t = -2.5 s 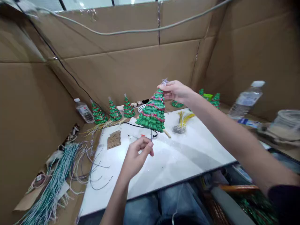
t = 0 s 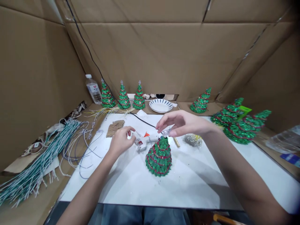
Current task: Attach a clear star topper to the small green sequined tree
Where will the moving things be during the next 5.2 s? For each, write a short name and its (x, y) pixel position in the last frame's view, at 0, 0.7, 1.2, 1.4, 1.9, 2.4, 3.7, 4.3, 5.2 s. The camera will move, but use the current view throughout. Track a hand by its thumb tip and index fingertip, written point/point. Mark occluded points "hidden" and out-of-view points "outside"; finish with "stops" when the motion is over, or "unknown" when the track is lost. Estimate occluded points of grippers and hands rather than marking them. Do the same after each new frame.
clear star topper with wires: (165, 133) (164, 135) (164, 135) (164, 135) (164, 135) (164, 136) (164, 141) (162, 142) (161, 141)
white hot glue gun with orange trigger: (142, 141) (144, 131) (145, 128) (150, 105) (202, 83) (207, 83) (200, 122) (195, 130) (208, 143)
left hand: (132, 137)/(135, 132) (131, 134)/(135, 130) (129, 131)/(131, 127) (128, 131)/(129, 127) (173, 137)/(171, 124) (168, 133)/(165, 134) (169, 122)/(161, 128) (168, 123)/(162, 129) (169, 122)/(161, 127)

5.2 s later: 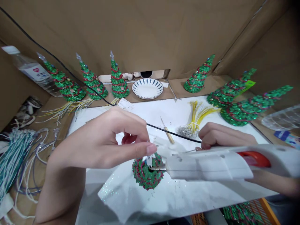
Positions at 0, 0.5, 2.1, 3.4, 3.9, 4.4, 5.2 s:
clear star topper with wires: (149, 159) (148, 160) (155, 161) (154, 159) (150, 159) (150, 154) (144, 154)
white hot glue gun with orange trigger: (220, 164) (222, 181) (171, 113) hidden hidden hidden (141, 124)
left hand: (157, 148)/(143, 157) (156, 148)/(145, 158) (142, 156)/(120, 164) (136, 162)/(120, 170) (136, 165)/(105, 172) (139, 162)/(114, 172) (138, 172)/(137, 173)
right hand: (206, 151)/(211, 155) (201, 150)/(209, 156) (187, 114)/(191, 103) unknown

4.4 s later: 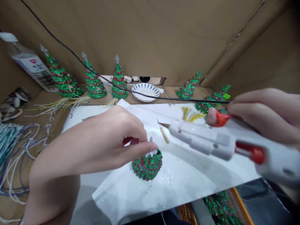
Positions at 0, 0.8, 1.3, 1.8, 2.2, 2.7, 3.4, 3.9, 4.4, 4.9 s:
clear star topper with wires: (151, 149) (158, 149) (163, 148) (170, 148) (167, 150) (165, 150) (170, 151) (175, 156) (174, 160) (173, 158)
white hot glue gun with orange trigger: hidden (141, 124) (141, 128) (151, 124) stops
left hand: (154, 146)/(132, 155) (154, 153)/(151, 155) (159, 152)/(159, 150) (172, 151)/(162, 154) (170, 152)/(153, 160) (162, 149)/(142, 161) (167, 151)/(144, 160) (172, 158)/(153, 168) (170, 160)/(151, 171) (168, 159)/(144, 169)

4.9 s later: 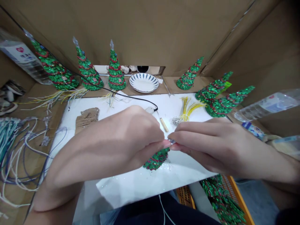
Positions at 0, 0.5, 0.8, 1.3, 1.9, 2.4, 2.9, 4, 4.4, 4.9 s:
small green sequined tree: (157, 157) (157, 157) (155, 159) (151, 155) (149, 147) (148, 146) (148, 147) (149, 145) stops
clear star topper with wires: (171, 141) (167, 143) (167, 142) (162, 144) (153, 138) (153, 137) hidden (157, 131) stops
left hand: (166, 142)/(143, 152) (171, 164)/(158, 148) (156, 166)/(170, 143) (164, 162)/(150, 145) (153, 157)/(145, 137) (155, 155)/(143, 138) (155, 156)/(145, 138) (154, 155)/(149, 129) stops
right hand: (177, 146)/(178, 147) (177, 147)/(175, 144) (176, 147)/(171, 145) (170, 148)/(157, 143) (156, 140)/(148, 134) (159, 143)/(157, 140) unknown

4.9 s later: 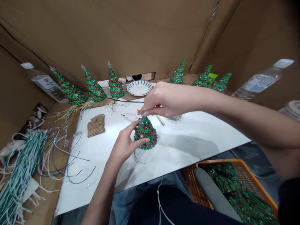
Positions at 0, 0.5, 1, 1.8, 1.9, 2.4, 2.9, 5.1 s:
left hand: (149, 139)/(143, 121) (150, 139)/(143, 120) (143, 114)/(141, 120) (142, 116)/(141, 123) (142, 116)/(142, 122) (140, 109)/(140, 117) (137, 85)/(151, 80) (147, 117)/(140, 124)
right hand: (144, 115)/(152, 117) (146, 114)/(152, 118) (147, 114)/(150, 114) (148, 115)/(150, 117) (148, 116)/(149, 117) (149, 111)/(152, 112) (136, 115)/(146, 110) (136, 121)/(149, 120)

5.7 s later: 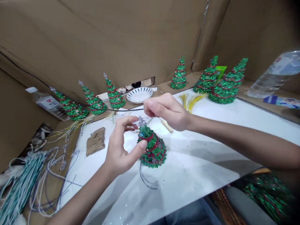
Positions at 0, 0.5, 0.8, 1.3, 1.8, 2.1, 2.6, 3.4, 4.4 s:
left hand: (145, 142)/(138, 120) (151, 136)/(144, 122) (145, 131)/(144, 121) (145, 128)/(140, 132) (149, 131)/(142, 127) (132, 133)/(138, 122) (152, 155)/(145, 130) (153, 152)/(145, 133) (144, 148)/(135, 122)
right hand: (148, 104)/(157, 120) (145, 119)/(156, 125) (144, 120)/(153, 124) (141, 122)/(151, 125) (143, 123)/(155, 128) (155, 114)/(154, 124) (153, 128)/(139, 118) (137, 123)/(155, 131) (144, 118)/(152, 127)

